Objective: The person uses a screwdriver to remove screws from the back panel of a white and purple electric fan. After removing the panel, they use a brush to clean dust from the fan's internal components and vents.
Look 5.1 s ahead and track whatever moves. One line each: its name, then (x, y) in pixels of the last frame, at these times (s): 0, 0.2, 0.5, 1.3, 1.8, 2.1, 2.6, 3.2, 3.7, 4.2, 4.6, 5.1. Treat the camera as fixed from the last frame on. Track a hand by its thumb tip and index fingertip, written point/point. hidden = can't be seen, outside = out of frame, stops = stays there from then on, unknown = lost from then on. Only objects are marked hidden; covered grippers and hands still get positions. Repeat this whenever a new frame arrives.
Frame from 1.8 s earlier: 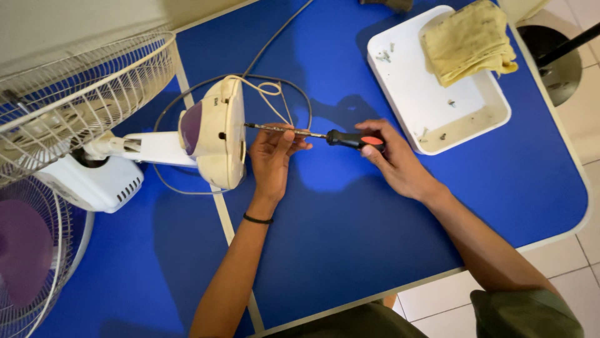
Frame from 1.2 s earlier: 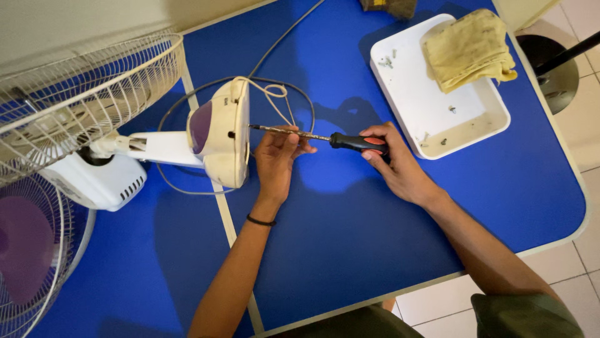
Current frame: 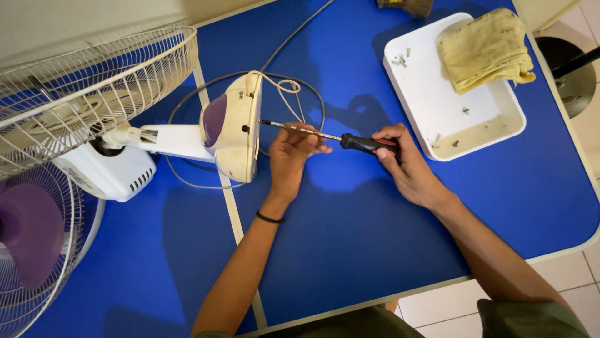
left hand: (313, 138)/(311, 129) (311, 137)/(312, 130) (311, 135)/(311, 129) (307, 134)/(311, 130) (306, 133)/(310, 124) (296, 131)/(300, 126) (297, 132)/(301, 123) (269, 135)/(268, 114) (262, 129)/(266, 119) (261, 130)/(266, 119) (262, 130)/(266, 112) (265, 132)/(267, 119)
right hand: (378, 151)/(377, 137) (376, 156)/(381, 134) (374, 159)/(382, 134) (376, 156)/(379, 135) (379, 148)/(376, 135) (375, 154)/(382, 133) (378, 146)/(371, 135) stops

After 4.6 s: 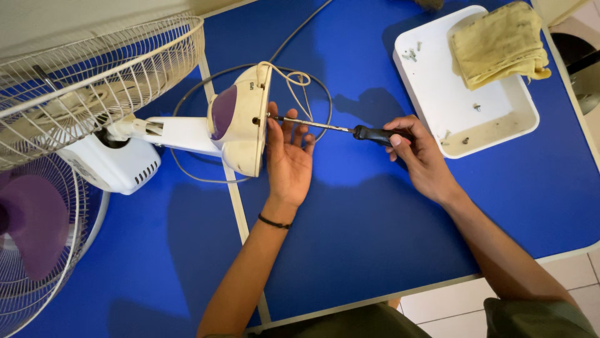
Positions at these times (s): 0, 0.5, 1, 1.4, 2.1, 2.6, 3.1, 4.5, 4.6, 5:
black and red screwdriver: (358, 132) (358, 134) (360, 134) (370, 132) (396, 131) (385, 113) (461, 113) (459, 127) (434, 132) (386, 170)
small metal screw: (269, 115) (270, 117) (274, 119) (282, 124) (324, 148) (355, 126) (437, 124) hidden hidden hidden
left hand: (270, 125)/(274, 106) (272, 126)/(275, 114) (270, 127)/(277, 116) (279, 131)/(287, 121) (321, 153)/(326, 146) (354, 134)/(360, 127) (434, 139)/(431, 128) (425, 193)/(427, 164) (414, 203)/(422, 178) (322, 187)/(330, 184)
right hand: (393, 137)/(386, 131) (391, 140)/(385, 133) (395, 139)/(391, 131) (408, 133)/(407, 124) (401, 94)/(392, 92) (368, 127)/(368, 117) (446, 127)/(448, 118) (481, 87)/(459, 81) (475, 87)/(452, 80) (421, 156)/(420, 140)

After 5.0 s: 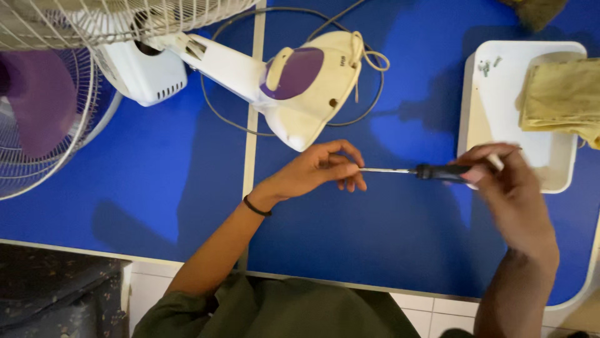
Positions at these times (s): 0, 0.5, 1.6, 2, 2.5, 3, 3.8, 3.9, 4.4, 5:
black and red screwdriver: (424, 172) (381, 164) (364, 143) (366, 144) (366, 145) (368, 145) (369, 138) stops
white and purple electric fan: (169, 41) (169, 41) (163, 25) (161, 26) (159, 23) (158, 27) (151, 24) (152, 25) (159, 26) (160, 23)
left hand: (353, 168)/(361, 167) (316, 152)/(329, 139) (241, 86)/(230, 68) (240, 82)/(228, 67) (238, 78)/(231, 65) (238, 73)/(236, 63) (268, 105)/(226, 59) (271, 105)/(228, 59) (275, 104)/(232, 62) (276, 102)/(230, 61)
right hand: (469, 170)/(475, 154) (398, 186)/(397, 163) (382, 160)/(380, 140) (383, 160)/(381, 140) (385, 161)/(380, 142) (384, 165)/(382, 142) (391, 154)/(387, 137) (389, 155)/(386, 138) (383, 164)/(391, 137) (383, 161)/(389, 135)

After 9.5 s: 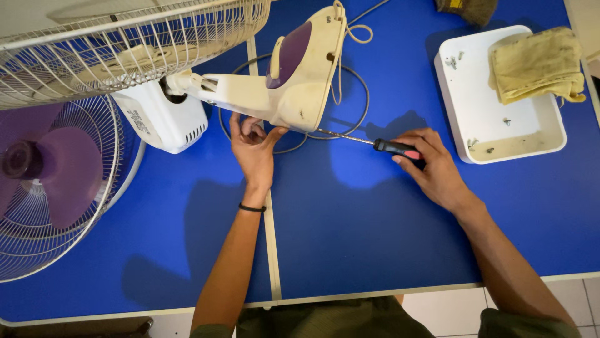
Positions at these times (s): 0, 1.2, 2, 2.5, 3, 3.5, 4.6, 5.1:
right hand: (395, 161)/(395, 142) (396, 160)/(397, 142) (392, 164)/(402, 144) (397, 160)/(406, 152) (403, 156)/(408, 134) (405, 153)/(407, 141) (410, 150)/(408, 140) (406, 156)/(412, 139)

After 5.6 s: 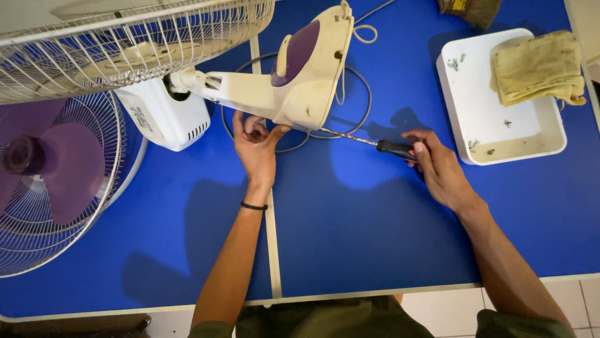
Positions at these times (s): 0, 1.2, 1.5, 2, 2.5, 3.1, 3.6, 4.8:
right hand: (417, 145)/(408, 137) (416, 146)/(410, 136) (411, 153)/(408, 140) (407, 158)/(414, 133) (402, 160)/(407, 140) (406, 150)/(403, 136) (400, 159)/(408, 139) (403, 156)/(406, 138)

